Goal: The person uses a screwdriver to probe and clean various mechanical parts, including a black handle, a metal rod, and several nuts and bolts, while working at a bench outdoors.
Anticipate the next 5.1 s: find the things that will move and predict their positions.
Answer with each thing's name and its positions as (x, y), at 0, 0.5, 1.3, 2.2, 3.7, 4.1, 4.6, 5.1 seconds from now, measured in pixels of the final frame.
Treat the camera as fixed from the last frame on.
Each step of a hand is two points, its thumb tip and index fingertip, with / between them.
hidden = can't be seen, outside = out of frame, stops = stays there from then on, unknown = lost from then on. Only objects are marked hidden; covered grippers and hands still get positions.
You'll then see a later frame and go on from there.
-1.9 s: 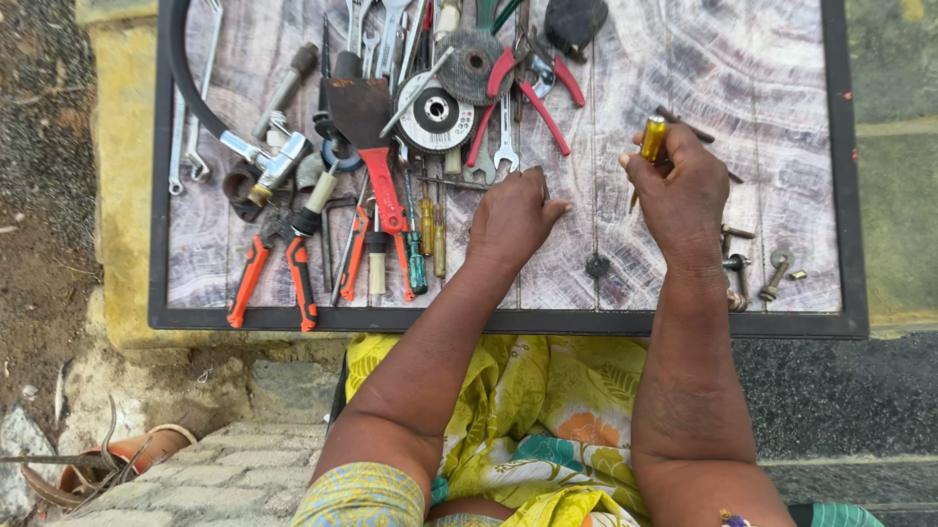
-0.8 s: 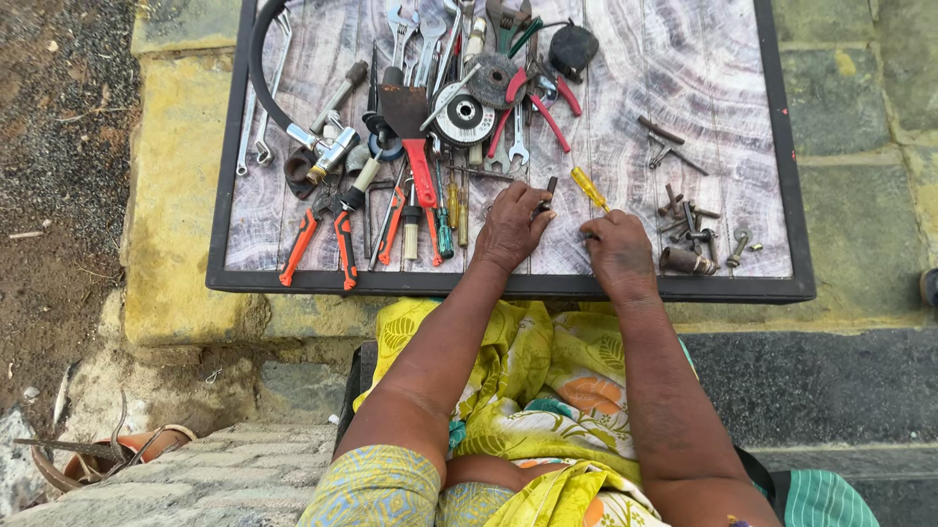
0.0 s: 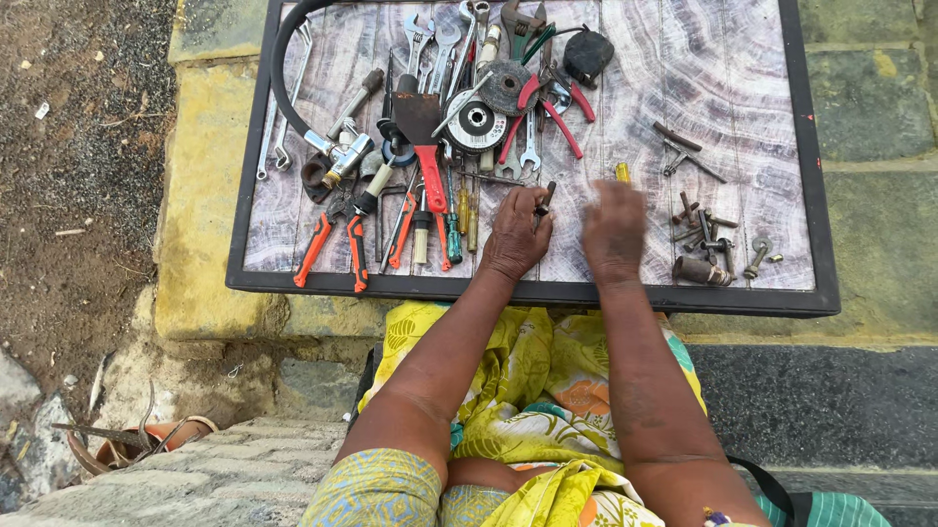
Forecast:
short dark metal rod: (548, 196) (532, 213) hidden hidden hidden hidden hidden hidden
T-shaped metal key: (693, 160) (693, 160) (693, 160) (693, 160) (564, 193) (539, 188) stops
slightly bent rusty rod: (677, 138) (677, 138) (677, 138) (677, 138) (677, 138) (677, 138) (655, 133) (607, 168)
left hand: (547, 218)/(542, 194) (539, 216)/(537, 196) (532, 217)/(543, 211) (529, 207)/(535, 198) (528, 206)/(527, 201) (535, 202)/(521, 186) (530, 205)/(528, 184) (530, 205)/(529, 184)
right hand: (585, 205)/(596, 186) (569, 210)/(563, 196) (676, 211)/(674, 194) (543, 210)/(541, 203) (595, 207)/(594, 208) (560, 209)/(560, 206) (671, 156)/(674, 136) (635, 177)/(632, 172)

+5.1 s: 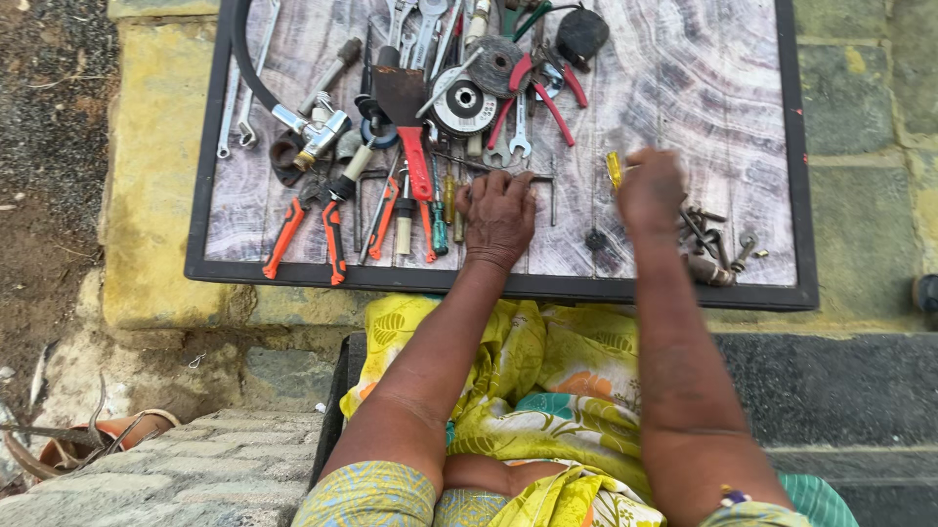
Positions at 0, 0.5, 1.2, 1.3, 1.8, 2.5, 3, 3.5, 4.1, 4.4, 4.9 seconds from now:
slightly bent rusty rod: (616, 161) (559, 211) stops
rusty cylindrical pipe fitting: (708, 271) (708, 271) (708, 271) (708, 271) (708, 271) (708, 271) (696, 271) (697, 237) (582, 98) (570, 98) (572, 108)
left hand: (530, 198)/(529, 175) (529, 205)/(543, 192) (526, 206)/(535, 195) (525, 207)/(535, 196) (527, 204)/(536, 194) (550, 207)/(535, 196) stops
right hand: (635, 169)/(633, 163) (590, 198)/(587, 191) (685, 230)/(690, 222) (679, 231)/(687, 227) (616, 196)/(620, 174) (583, 195)/(587, 170) (700, 288)/(715, 257) (687, 256)/(705, 238) (575, 115)/(589, 110) (571, 112)/(582, 102) (736, 211)/(745, 197)

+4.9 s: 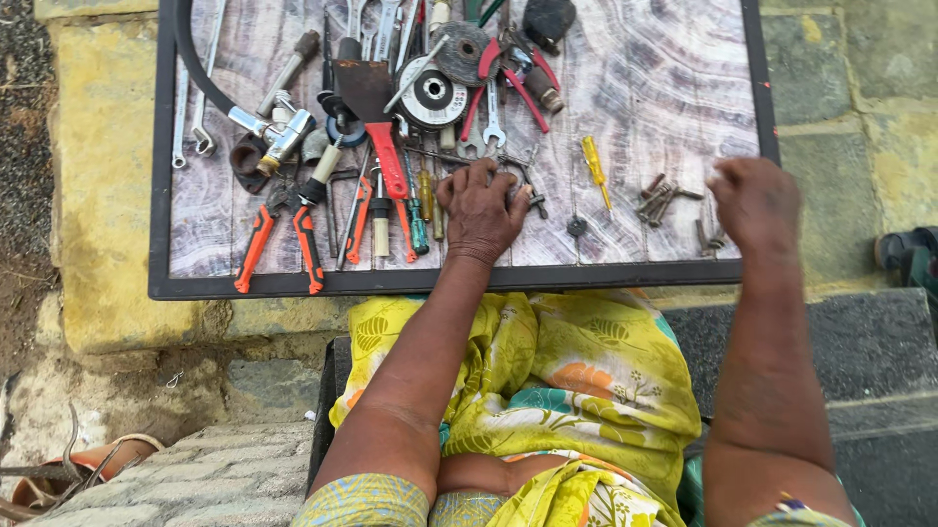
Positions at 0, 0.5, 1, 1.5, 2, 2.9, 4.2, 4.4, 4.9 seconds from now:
thick steel bolt: (707, 229) (694, 230) (692, 116) (644, 43) (633, 43) stops
small steel bolt: hidden hidden hidden hidden hidden (717, 156) (644, 58) stops
slim steel bolt: (702, 237) (702, 237) (702, 237) (702, 237) (702, 237) (702, 237) (702, 237) (713, 222) (737, 157)
left hand: (527, 195)/(513, 184) (524, 192)/(509, 182) (528, 193)/(507, 173) (542, 200)/(522, 164) stops
right hand: (709, 182)/(717, 168) (695, 235)/(699, 232) (695, 124)/(701, 124) (645, 53)/(649, 52) (677, 95)/(692, 89) (724, 160)/(713, 155) (729, 207)/(732, 200) (710, 237)/(721, 231) (744, 174)/(746, 170)

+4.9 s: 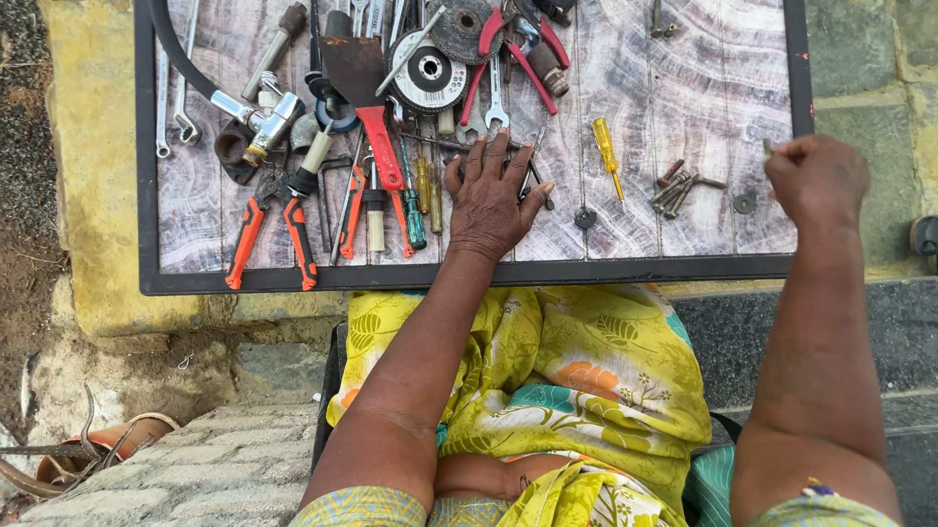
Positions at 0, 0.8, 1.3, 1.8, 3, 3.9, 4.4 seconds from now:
slim steel bolt: (768, 148) (674, 25) (668, 17) stops
long dark bolt: (679, 198) (679, 198) (679, 198) (697, 183) (713, 15) (664, 29) (664, 29)
left hand: (549, 189)/(528, 148) (546, 185)/(525, 146) (549, 187)/(529, 142) (559, 195)/(530, 136) (551, 157)/(528, 108) stops
right hand: (775, 164)/(777, 159) (702, 31)/(694, 28) (692, 152)/(700, 143) (690, 195)/(687, 175) (710, 20)/(721, 7) (688, 200)/(707, 200) (720, 142)/(724, 159)

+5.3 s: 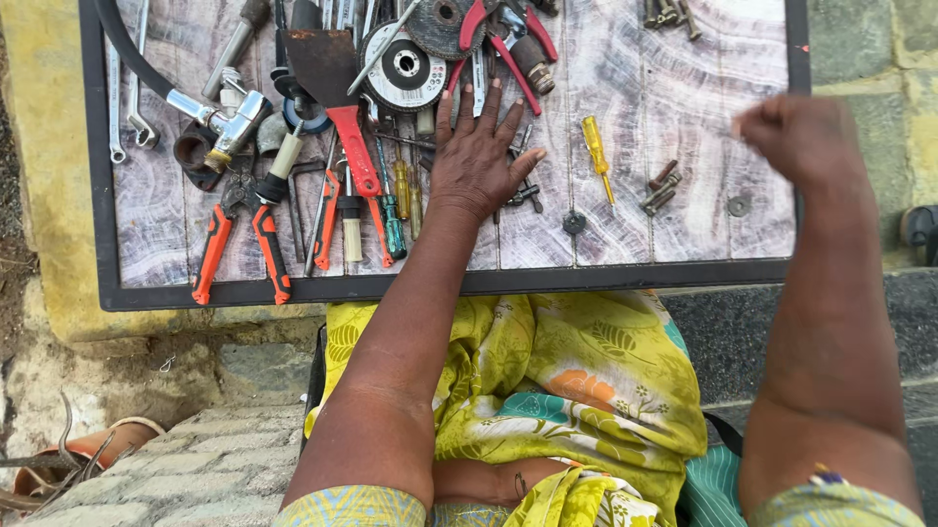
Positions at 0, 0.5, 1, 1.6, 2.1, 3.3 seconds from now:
metal washer: (737, 205) (737, 206) (720, 99) (703, 21) stops
short reddish rusty bolt: (664, 173) (664, 173) (664, 173) (664, 173) (664, 173) (689, 34)
right hand: (741, 132)/(747, 132) (734, 216)/(745, 199) (723, 89)/(728, 88) (727, 34)/(736, 3) (711, 114)/(704, 117) (717, 35)/(716, 22)

